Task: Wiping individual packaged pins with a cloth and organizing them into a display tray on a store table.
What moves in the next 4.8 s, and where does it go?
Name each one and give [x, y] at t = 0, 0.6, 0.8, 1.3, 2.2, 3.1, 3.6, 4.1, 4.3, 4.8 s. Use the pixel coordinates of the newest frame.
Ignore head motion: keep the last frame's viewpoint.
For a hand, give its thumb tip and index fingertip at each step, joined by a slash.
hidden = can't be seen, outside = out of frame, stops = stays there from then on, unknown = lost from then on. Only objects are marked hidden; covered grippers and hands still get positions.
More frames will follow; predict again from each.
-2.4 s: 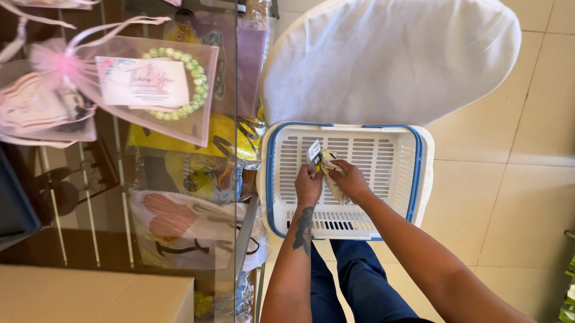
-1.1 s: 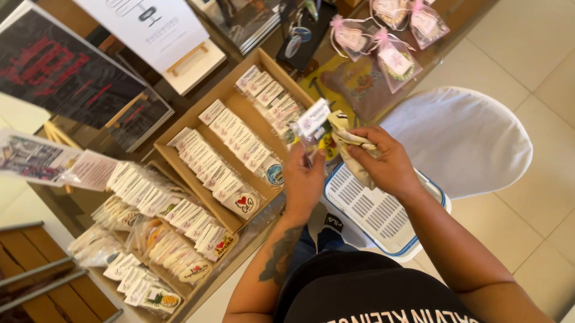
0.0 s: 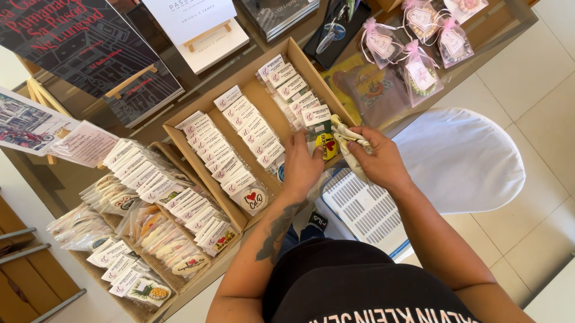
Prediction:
packaged yellow pin: [322, 135] [322, 133] [322, 134] [325, 134] [331, 134] [323, 149] [321, 152] [322, 150] [322, 149] [317, 153]
left hand: [320, 147]/[307, 131] [320, 144]/[295, 125] [323, 144]/[298, 127] [314, 140]/[292, 123] [310, 131]/[299, 112] [308, 135]/[309, 127] [281, 110]/[258, 98] [293, 136]/[292, 134] [297, 135]/[296, 134] [301, 136]/[300, 132]
right hand: [348, 145]/[347, 133] [348, 144]/[346, 132] [347, 145]/[345, 133] [349, 137]/[348, 123] [351, 136]/[349, 123] [327, 133]/[324, 127] [328, 133]/[327, 132] [328, 131]/[327, 131] [326, 131]/[325, 130] [322, 137]/[321, 129]

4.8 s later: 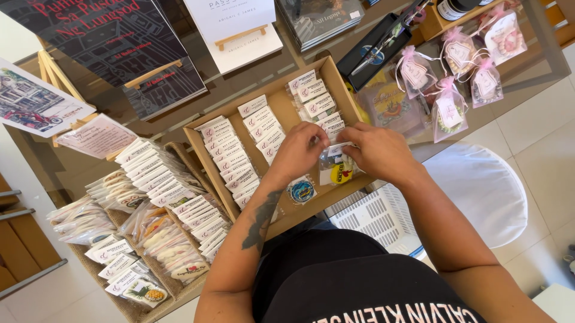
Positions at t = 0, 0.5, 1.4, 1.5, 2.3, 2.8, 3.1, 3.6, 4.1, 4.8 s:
cream patterned cloth: [362, 166] [361, 164] [336, 80] [334, 86] [335, 92] [336, 100] [339, 111] [352, 119] [363, 119] [331, 128]
packaged yellow pin: [337, 164] [337, 159] [308, 73] [309, 82] [309, 80] [316, 73] [325, 73] [327, 71] [326, 67] [329, 43]
stack of packaged green pins: hidden hidden [318, 109] [316, 111] [310, 109] [336, 92] stops
left hand: [326, 145]/[325, 140] [305, 103]/[298, 96] [318, 128]/[317, 102] [317, 128]/[317, 103] [319, 119]/[302, 101] [309, 95]/[297, 82] [317, 97]/[303, 72] [312, 98]/[293, 77] [314, 95]/[307, 83] [315, 114]/[297, 80]
right hand: [346, 149]/[345, 142] [361, 149]/[360, 148] [340, 62]/[338, 55] [335, 69]/[334, 60] [331, 74]/[312, 63] [337, 82]/[334, 45] [340, 91]/[346, 55] [357, 118]/[362, 106] [369, 111]/[367, 102] [342, 138]/[327, 125]

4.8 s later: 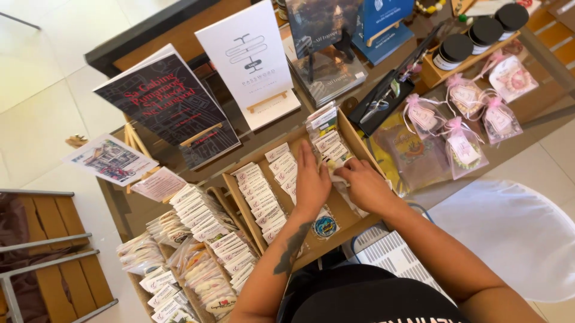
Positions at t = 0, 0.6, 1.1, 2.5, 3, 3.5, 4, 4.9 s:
cream patterned cloth: [341, 177] [316, 177] [298, 180] [342, 156] [383, 143] [374, 146] [363, 148] [337, 180]
stack of packaged green pins: [328, 143] [328, 143] [328, 143] [328, 143] [328, 143] [328, 143] [327, 122] [332, 126]
left hand: [324, 167]/[305, 142] [314, 201]/[304, 175] [309, 216]/[299, 190] [318, 202]/[305, 180] [332, 164]/[319, 148] [328, 150]/[316, 134] [329, 149]/[317, 133] [335, 149]/[325, 132]
right hand: [352, 185]/[338, 174] [334, 194]/[319, 186] [323, 191]/[304, 183] [352, 158]/[340, 141] [394, 143]/[388, 129] [386, 149]/[378, 140] [373, 163]/[370, 152] [348, 196]/[344, 183]

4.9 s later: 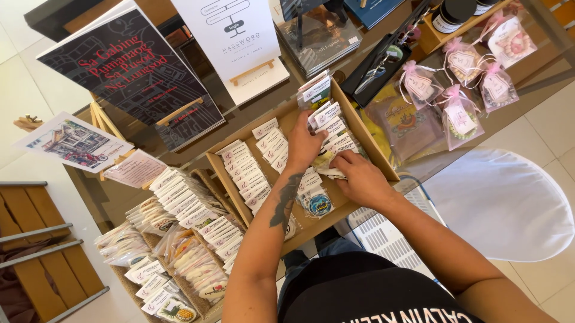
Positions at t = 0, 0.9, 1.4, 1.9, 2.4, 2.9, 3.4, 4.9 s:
cream patterned cloth: [328, 166] [328, 166] [374, 132] [373, 133] [372, 133] [374, 132] [370, 134] [367, 134]
packaged yellow pin: [359, 163] [359, 163] [359, 163] [359, 163] [357, 158] [346, 138] [346, 140] [352, 152]
stack of packaged green pins: [326, 117] [323, 113] [335, 99] stops
left hand: [326, 132]/[315, 112] [312, 125]/[289, 109] [343, 151]/[325, 124] [343, 156]/[326, 138] [343, 151]/[336, 143] [329, 131]/[323, 127] [332, 142]/[308, 113] [339, 146]/[333, 117]
right hand: [339, 183]/[335, 169] [341, 181]/[337, 167] [379, 138]/[379, 124] [378, 140]/[377, 128] [377, 139]/[377, 127] [378, 138]/[379, 127] [375, 140]/[374, 129] [372, 140]/[373, 127]

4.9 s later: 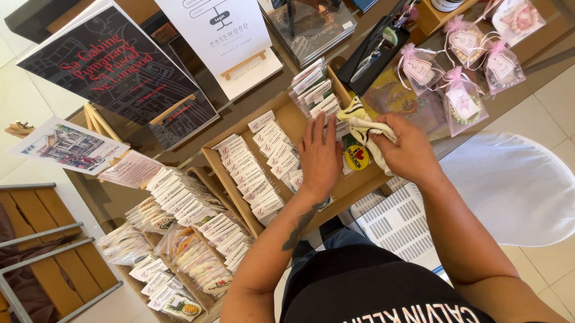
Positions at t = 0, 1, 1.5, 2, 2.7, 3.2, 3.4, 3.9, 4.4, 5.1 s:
cream patterned cloth: [367, 131] [348, 164] [342, 169] [337, 171] [335, 169] [333, 168] [333, 170] [333, 169] [343, 131] [324, 146]
stack of packaged green pins: [317, 95] [317, 95] [319, 95] [325, 95] [321, 101] [320, 100] [320, 101] [318, 100] [318, 99] [302, 102]
left hand: [340, 144]/[333, 115] [325, 132]/[317, 108] [310, 111]/[305, 110] [311, 110]/[314, 113] [311, 116]/[308, 110] [310, 113]/[307, 109] [309, 113]/[299, 102] [311, 122]/[298, 106] [310, 127]/[294, 111] [312, 135]/[295, 117]
right hand: [372, 137]/[373, 124] [360, 171]/[355, 160] [356, 177]/[350, 165] [352, 178]/[345, 166] [350, 177]/[341, 163] [350, 176]/[341, 163] [350, 177]/[339, 164] [350, 176]/[341, 164] [354, 147]/[352, 132] [338, 152]/[330, 137]

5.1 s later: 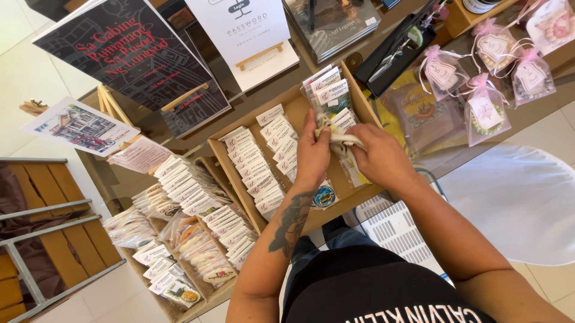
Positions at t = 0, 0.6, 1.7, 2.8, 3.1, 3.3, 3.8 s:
cream patterned cloth: [340, 141] [327, 136] [301, 165] [321, 166] [318, 166] [315, 156] [260, 200]
left hand: [328, 129]/[312, 109] [301, 196]/[292, 171] [269, 156]/[258, 150] [289, 179]/[276, 174] [298, 184]/[275, 171] [301, 200]/[280, 173] [255, 207]/[240, 189]
right hand: [353, 148]/[347, 132] [333, 139]/[328, 129] [298, 163]/[289, 154] [323, 163]/[317, 156] [322, 165]/[313, 155] [320, 155]/[309, 143] [253, 207]/[251, 180]

